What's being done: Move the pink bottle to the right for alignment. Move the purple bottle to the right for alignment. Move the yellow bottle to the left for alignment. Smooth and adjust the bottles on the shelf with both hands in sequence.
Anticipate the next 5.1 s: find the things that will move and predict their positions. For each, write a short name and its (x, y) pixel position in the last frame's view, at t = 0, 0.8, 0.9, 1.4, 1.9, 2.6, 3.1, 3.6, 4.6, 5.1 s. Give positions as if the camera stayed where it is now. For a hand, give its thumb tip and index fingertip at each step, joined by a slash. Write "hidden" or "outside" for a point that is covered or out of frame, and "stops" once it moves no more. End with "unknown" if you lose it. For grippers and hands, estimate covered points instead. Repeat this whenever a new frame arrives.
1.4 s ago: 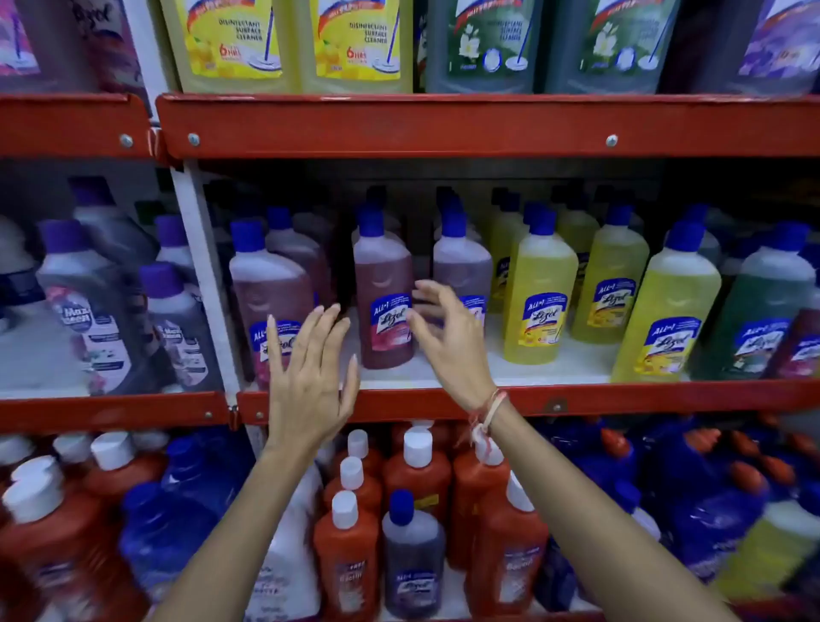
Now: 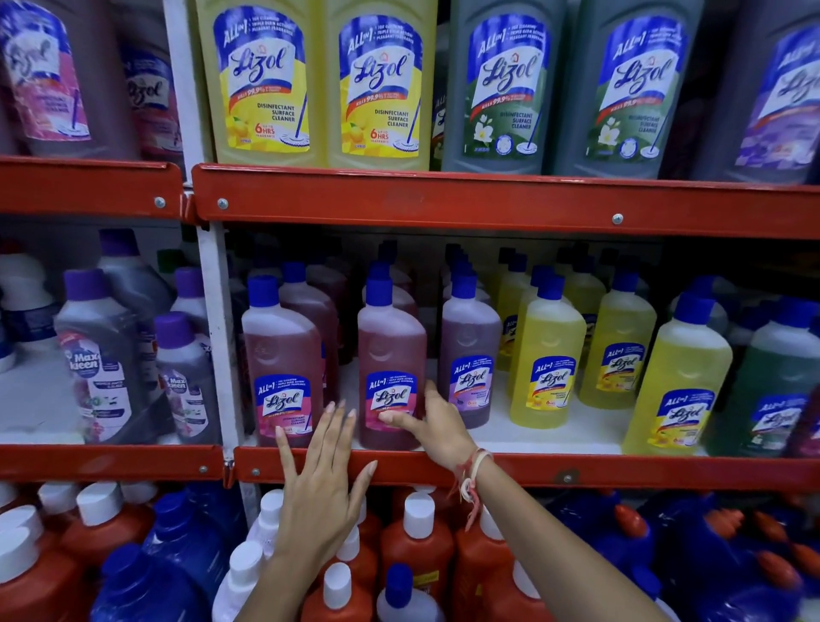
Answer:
small purple Lizol bottle: (469, 357) (469, 357) (470, 359) (474, 374) stops
small yellow Lizol bottle: (547, 358) (547, 358) (547, 358) (547, 358) (547, 358) (547, 358) (552, 376) (562, 378) stops
left hand: (372, 461)/(349, 413) (389, 481)/(351, 427) (385, 477)/(350, 428) (380, 470)/(346, 438) (383, 474)/(346, 442) (384, 473)/(345, 440) (384, 471)/(349, 439) (380, 473)/(348, 437) (322, 397)/(362, 385) (327, 391)/(357, 381)
right hand: (379, 413)/(408, 392) (460, 389)/(491, 367) (461, 381)/(478, 368) (466, 398)/(477, 381) (475, 415)/(480, 388) (549, 359)/(563, 362) (561, 389)/(557, 375) (570, 402)/(579, 383) (400, 396)/(421, 373) (420, 407)/(407, 391)

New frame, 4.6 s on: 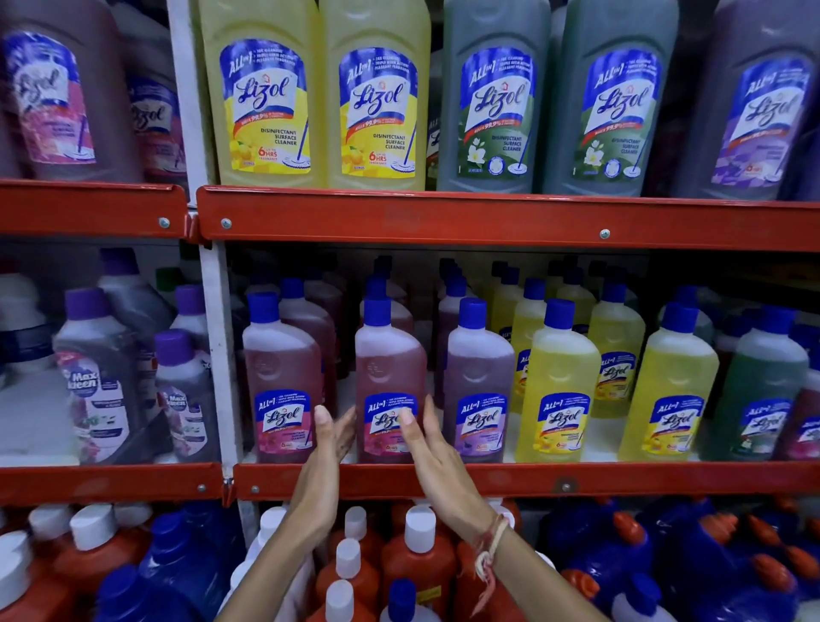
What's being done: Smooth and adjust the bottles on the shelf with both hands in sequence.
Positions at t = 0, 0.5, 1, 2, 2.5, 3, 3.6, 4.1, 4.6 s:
small yellow Lizol bottle: (559, 389) (559, 389) (559, 389) (559, 389) (559, 389) (559, 389) (564, 386) (584, 387) (582, 388)
left hand: (325, 410)/(361, 398) (329, 405)/(357, 394) (327, 418)/(358, 407) (449, 402)/(457, 392) (446, 405)/(452, 390) (497, 416)/(497, 392) (559, 394)/(578, 396) (580, 396)/(571, 387) (585, 402)/(563, 390)
right hand: (402, 409)/(420, 385) (421, 418)/(406, 403) (448, 416)/(425, 418) (535, 407)/(499, 400) (528, 402)/(493, 403) (570, 393)/(539, 387) (620, 395)/(594, 381) (640, 398)/(619, 375) (633, 396)/(619, 377)

